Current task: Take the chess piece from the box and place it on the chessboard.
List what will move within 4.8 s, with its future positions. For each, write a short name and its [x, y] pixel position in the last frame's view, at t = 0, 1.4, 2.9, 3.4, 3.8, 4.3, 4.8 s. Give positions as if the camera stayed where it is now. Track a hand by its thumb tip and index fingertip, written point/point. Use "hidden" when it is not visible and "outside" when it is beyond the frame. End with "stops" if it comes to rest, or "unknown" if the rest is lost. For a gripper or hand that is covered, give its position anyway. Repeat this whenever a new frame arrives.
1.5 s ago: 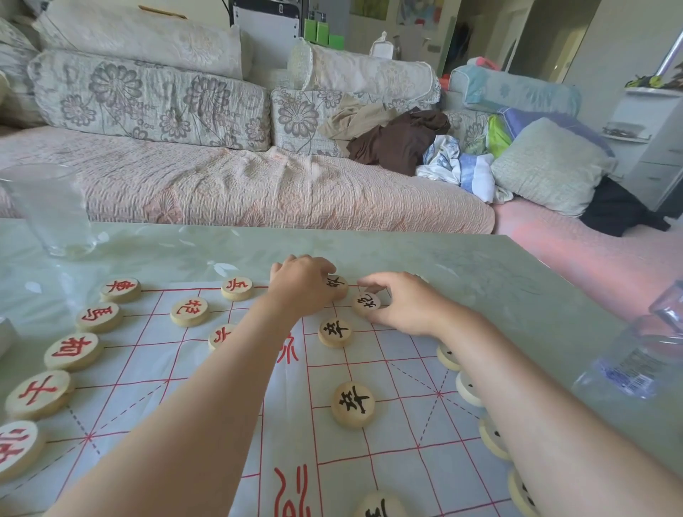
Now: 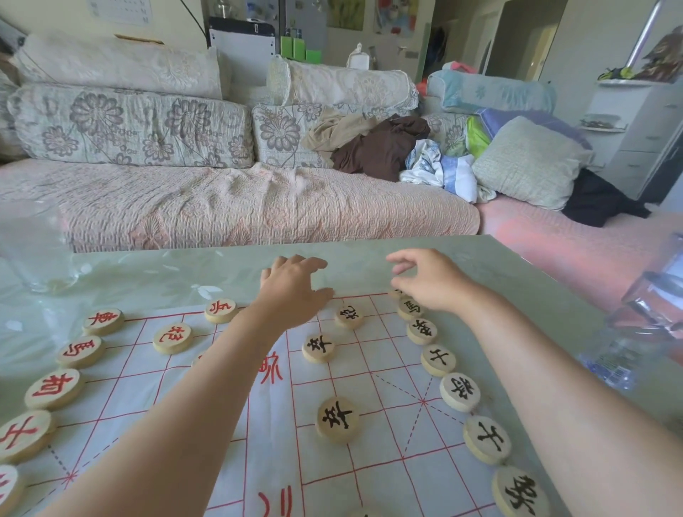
left hand: [332, 284]/[325, 259] [394, 297]/[393, 278] [408, 311]/[404, 298] [401, 307]/[402, 288] [409, 327]/[419, 328] [415, 324]/[422, 315] [410, 332]/[419, 320]
right hand: [394, 281]/[385, 259] [407, 284]/[403, 273] [415, 297]/[413, 294] [428, 295]/[419, 288] [449, 324]/[428, 315] [441, 334]/[429, 315] [436, 340]/[425, 310]

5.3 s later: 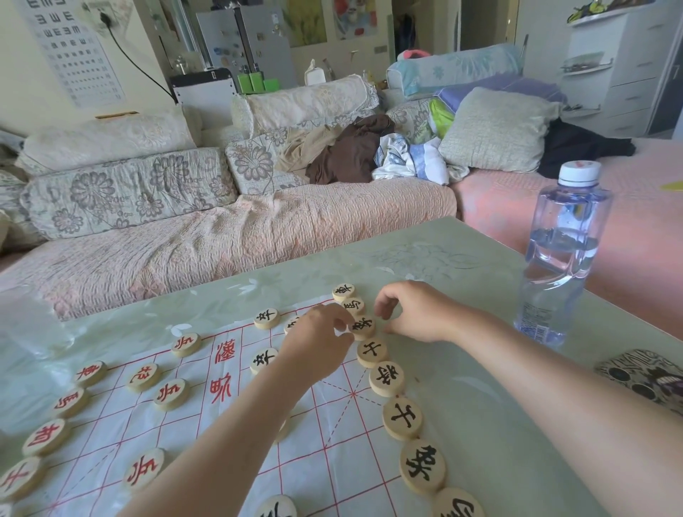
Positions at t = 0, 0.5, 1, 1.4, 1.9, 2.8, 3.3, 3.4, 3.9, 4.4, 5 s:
left hand: [348, 331]/[353, 320] [345, 349]/[352, 332] [353, 352]/[363, 337] [362, 355]/[364, 337] [359, 360]/[364, 357] [371, 388]/[374, 370] [379, 388]/[374, 367] [380, 387]/[374, 366] [386, 426]/[384, 397] [384, 429]/[381, 399] [420, 467]/[404, 446]
right hand: [384, 327]/[375, 315] [388, 348]/[380, 338] [379, 354]/[372, 331] [377, 359]/[371, 338] [406, 357]/[400, 355] [401, 388]/[391, 366] [401, 388]/[394, 370] [401, 386]/[394, 370] [421, 416]/[408, 396] [434, 422]/[426, 401] [430, 466]/[424, 444]

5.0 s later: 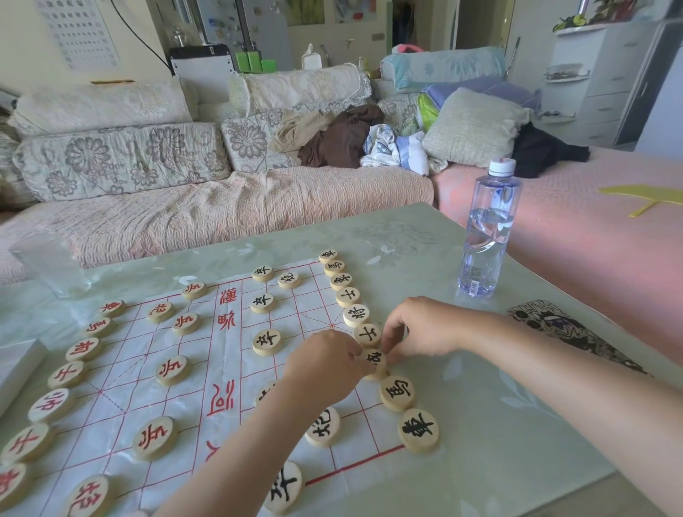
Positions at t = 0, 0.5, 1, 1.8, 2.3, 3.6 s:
round chess piece, black elephant: [374, 362] [362, 361] [351, 325] [386, 350] [381, 359] [379, 368]
left hand: [375, 360]/[366, 352] [357, 358]/[354, 359] [346, 328]/[340, 326] [350, 361]/[358, 353] [373, 364]/[372, 356] [436, 454]/[409, 421]
right hand: [382, 362]/[380, 351] [373, 360]/[370, 354] [336, 350]/[324, 316] [383, 359]/[381, 338] [387, 360]/[384, 349] [428, 396]/[429, 407]

